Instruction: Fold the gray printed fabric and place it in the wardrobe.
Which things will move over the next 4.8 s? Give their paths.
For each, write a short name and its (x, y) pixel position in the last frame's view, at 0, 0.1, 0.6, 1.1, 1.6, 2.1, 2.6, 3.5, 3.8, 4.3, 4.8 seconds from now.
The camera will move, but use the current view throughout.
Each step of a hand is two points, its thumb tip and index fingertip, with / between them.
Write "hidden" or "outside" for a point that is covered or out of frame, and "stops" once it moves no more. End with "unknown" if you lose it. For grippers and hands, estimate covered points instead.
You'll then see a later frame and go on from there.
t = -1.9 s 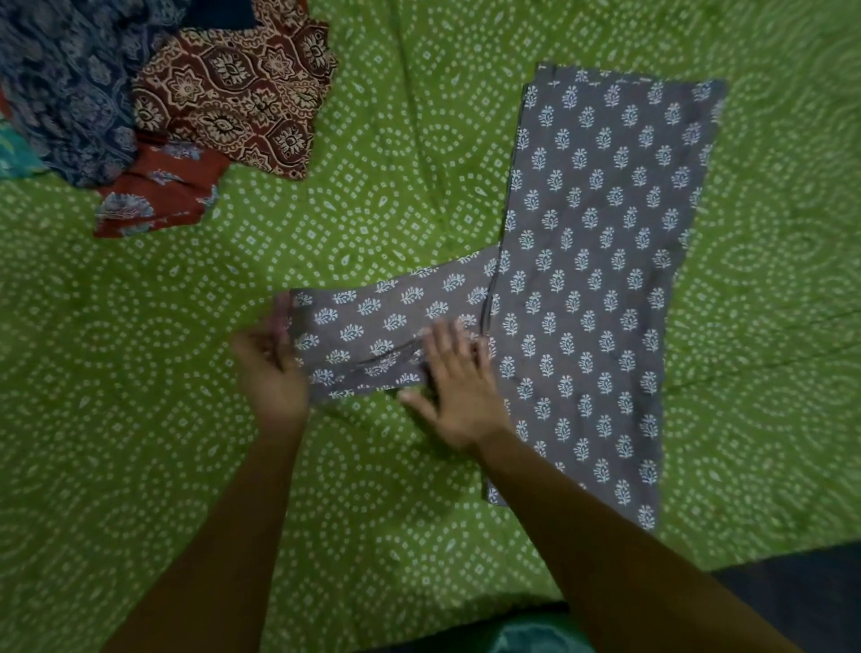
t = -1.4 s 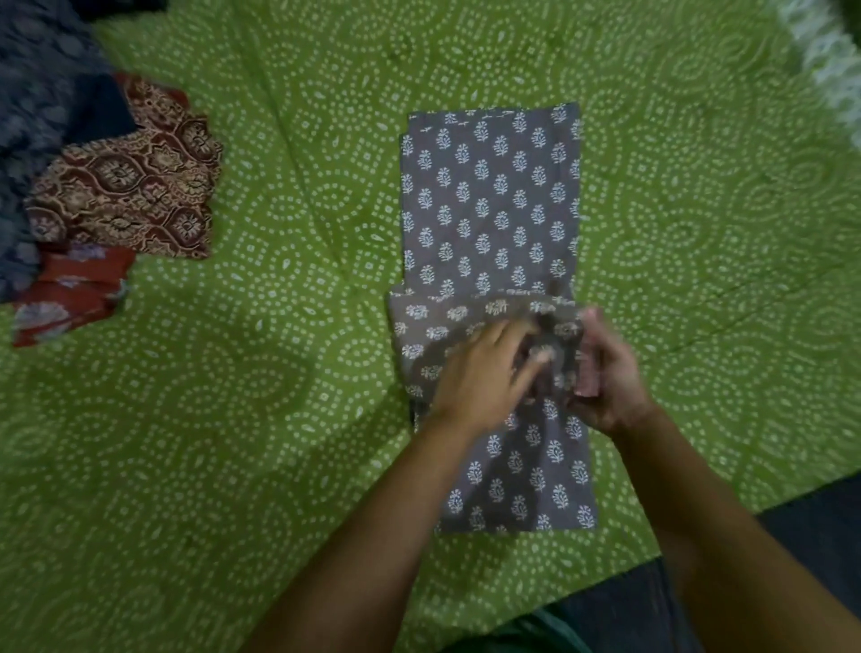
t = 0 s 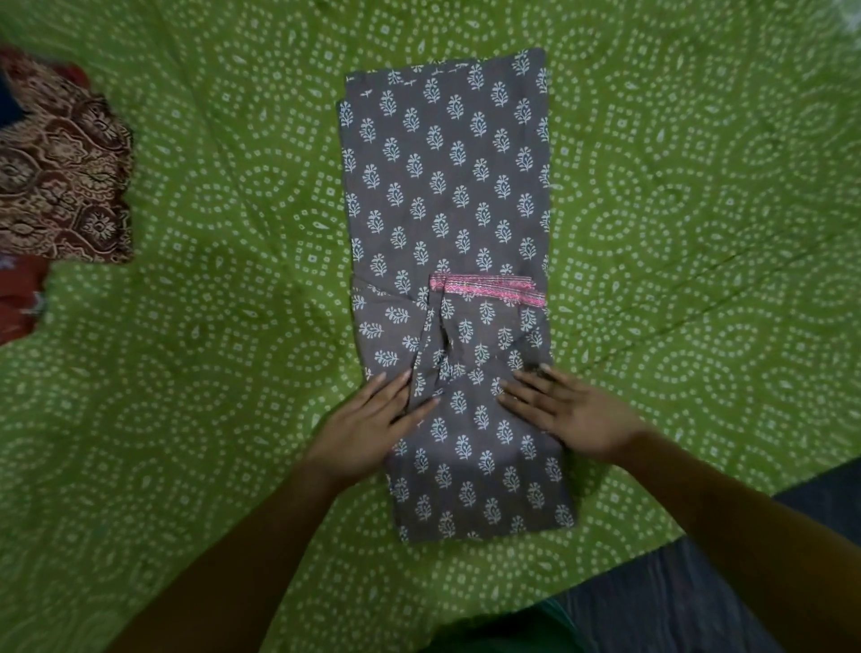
gray garment with white print: (455, 296) (455, 289) (447, 213) (443, 309) (443, 304) (441, 229) (444, 224) (475, 247) (746, 541) hidden hidden
left hand: (387, 427)/(432, 395) (396, 404)/(422, 378) (411, 309)/(402, 324) (331, 407)/(333, 386) (379, 348)/(416, 327) (358, 204)/(367, 242) (415, 186)/(368, 144) (359, 174)/(343, 194) (630, 460)/(564, 411) unknown
right hand: (543, 417)/(504, 394) (529, 405)/(501, 380) (511, 292)/(513, 304) (537, 434)/(545, 408) (525, 346)/(484, 327) (513, 258)/(521, 281) (483, 192)/(513, 149) (609, 177)/(595, 196) outside unknown

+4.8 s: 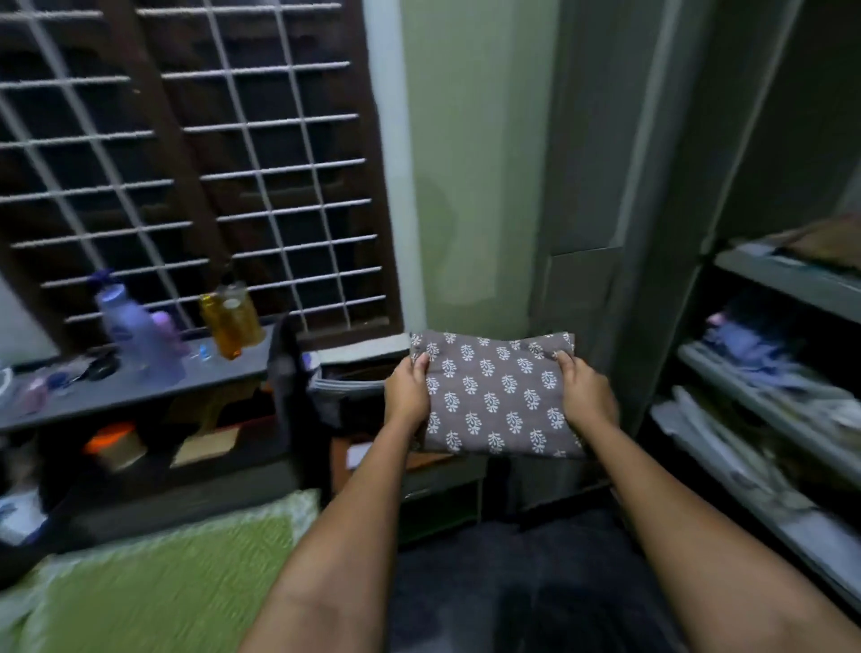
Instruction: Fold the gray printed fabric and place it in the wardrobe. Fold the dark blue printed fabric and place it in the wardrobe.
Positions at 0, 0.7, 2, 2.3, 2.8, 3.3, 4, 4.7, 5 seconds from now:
gray garment with white print: (494, 394) (755, 322) outside outside outside outside hidden hidden hidden
left hand: (431, 351)/(436, 367) (705, 264)/(697, 282) outside outside outside outside unknown
right hand: (570, 349)/(564, 356) outside/(854, 322) outside outside outside outside unknown

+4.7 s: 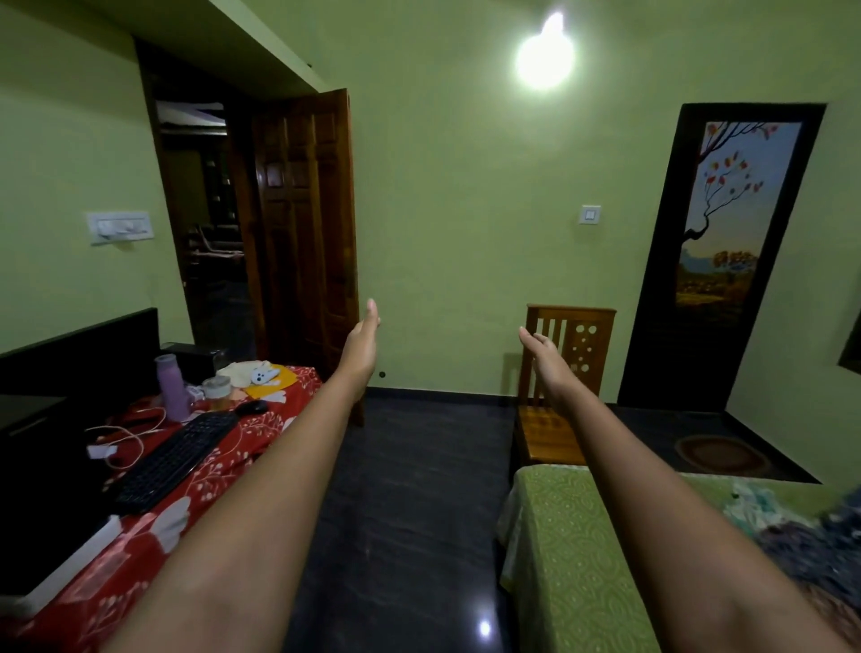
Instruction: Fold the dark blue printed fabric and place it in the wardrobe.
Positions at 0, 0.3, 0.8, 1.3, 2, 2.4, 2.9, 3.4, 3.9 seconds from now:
dark blue printed garment: (814, 559) (814, 559) (814, 559) (814, 559) (814, 559) (814, 559) (814, 559) (836, 563) (806, 529)
left hand: (372, 298)/(376, 311) (401, 233)/(402, 243) (451, 235)/(451, 242) (556, 234)/(562, 241) (667, 242)/(685, 254) (716, 288)/(732, 305) (758, 445)/(759, 453) (764, 560)/(772, 556) (734, 518)/(756, 515)
right hand: (518, 329)/(530, 333) (504, 262)/(516, 268) (524, 254)/(534, 260) (624, 261)/(643, 268) (717, 273)/(761, 293) (779, 337)/(817, 361) (800, 501)/(802, 502) (792, 571)/(795, 545) (763, 512)/(765, 513)

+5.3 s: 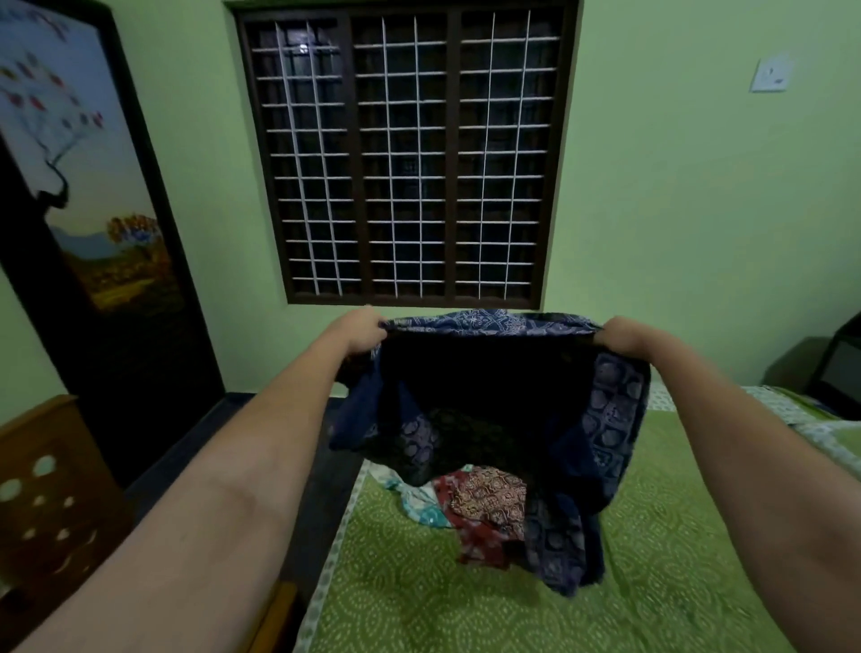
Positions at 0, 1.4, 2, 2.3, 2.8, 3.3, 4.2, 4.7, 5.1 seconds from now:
dark blue printed garment: (498, 404) (489, 471) (507, 460) (489, 447) (470, 458) (448, 471) (467, 477) (465, 496) (474, 460)
left hand: (381, 328)/(379, 338) (478, 377)/(470, 389) (494, 358)/(472, 366) (498, 334)/(504, 347) unknown
right hand: (595, 345)/(607, 358) (465, 390)/(472, 389) (504, 345)/(497, 319) (535, 419)/(534, 425) unknown

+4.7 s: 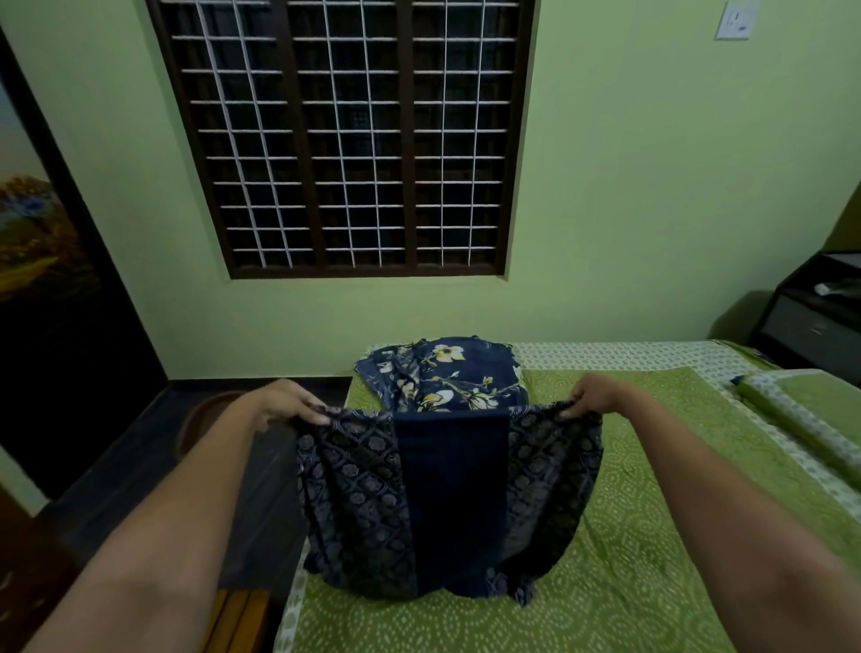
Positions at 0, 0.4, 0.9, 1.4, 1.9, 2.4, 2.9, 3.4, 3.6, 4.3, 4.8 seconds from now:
dark blue printed garment: (453, 498) (460, 457) (469, 423) (493, 365) (512, 396) (449, 409) (460, 402) (667, 555) outside (854, 639) (789, 373)
left hand: (331, 422)/(330, 418) (314, 317)/(301, 325) (307, 295)/(292, 287) (510, 151)/(512, 138) (516, 203)/(529, 187) (463, 208)/(468, 211) (413, 270)/(418, 273) (585, 330)/(582, 336) (678, 424)/(679, 426) (770, 422)/(767, 413) (736, 328)/(736, 325)
right hand: (562, 420)/(581, 414) (575, 317)/(595, 322) (608, 275)/(606, 283) (539, 143)/(541, 148) (505, 209)/(492, 210) (485, 268)/(460, 260) (559, 348)/(570, 342) outside outside outside outside

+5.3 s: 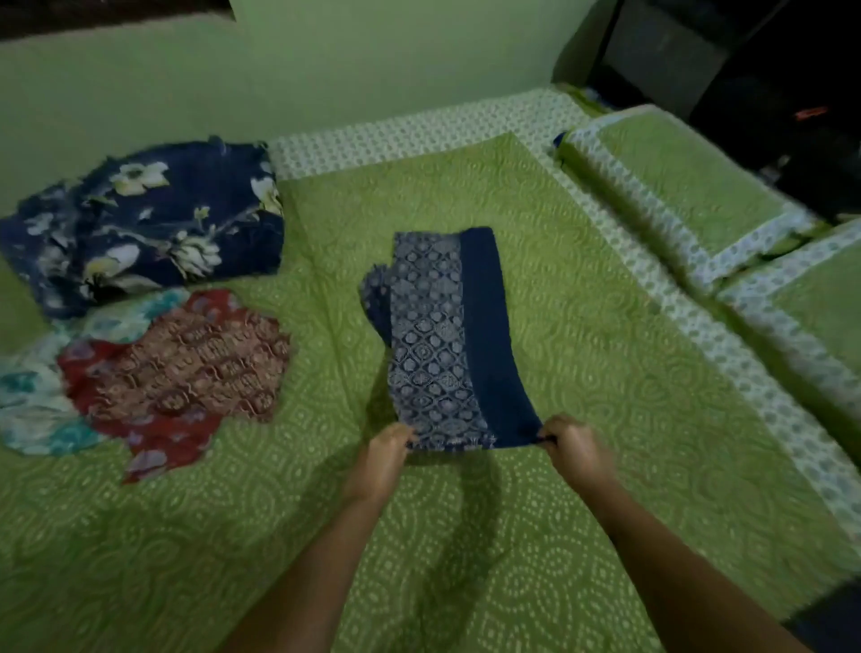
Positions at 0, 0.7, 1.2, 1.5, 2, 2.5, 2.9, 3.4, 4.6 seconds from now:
dark blue printed garment: (448, 343) (463, 488) (464, 461) (464, 473) (463, 473) (463, 478) (455, 479) (440, 475) (443, 471)
left hand: (400, 460)/(414, 442) outside (456, 366)/(440, 339) (461, 403)/(446, 378) (435, 599)/(416, 561) (342, 391)/(339, 407) (248, 465)/(262, 478) (284, 472)/(267, 477) (304, 438)/(306, 443)
right hand: (544, 448)/(539, 442) (504, 650)/outside (490, 359)/(496, 336) (480, 396)/(494, 375) (483, 582)/(484, 564) (478, 458)/(489, 472) (374, 481)/(384, 461) (305, 519)/(299, 493) (356, 428)/(384, 412)

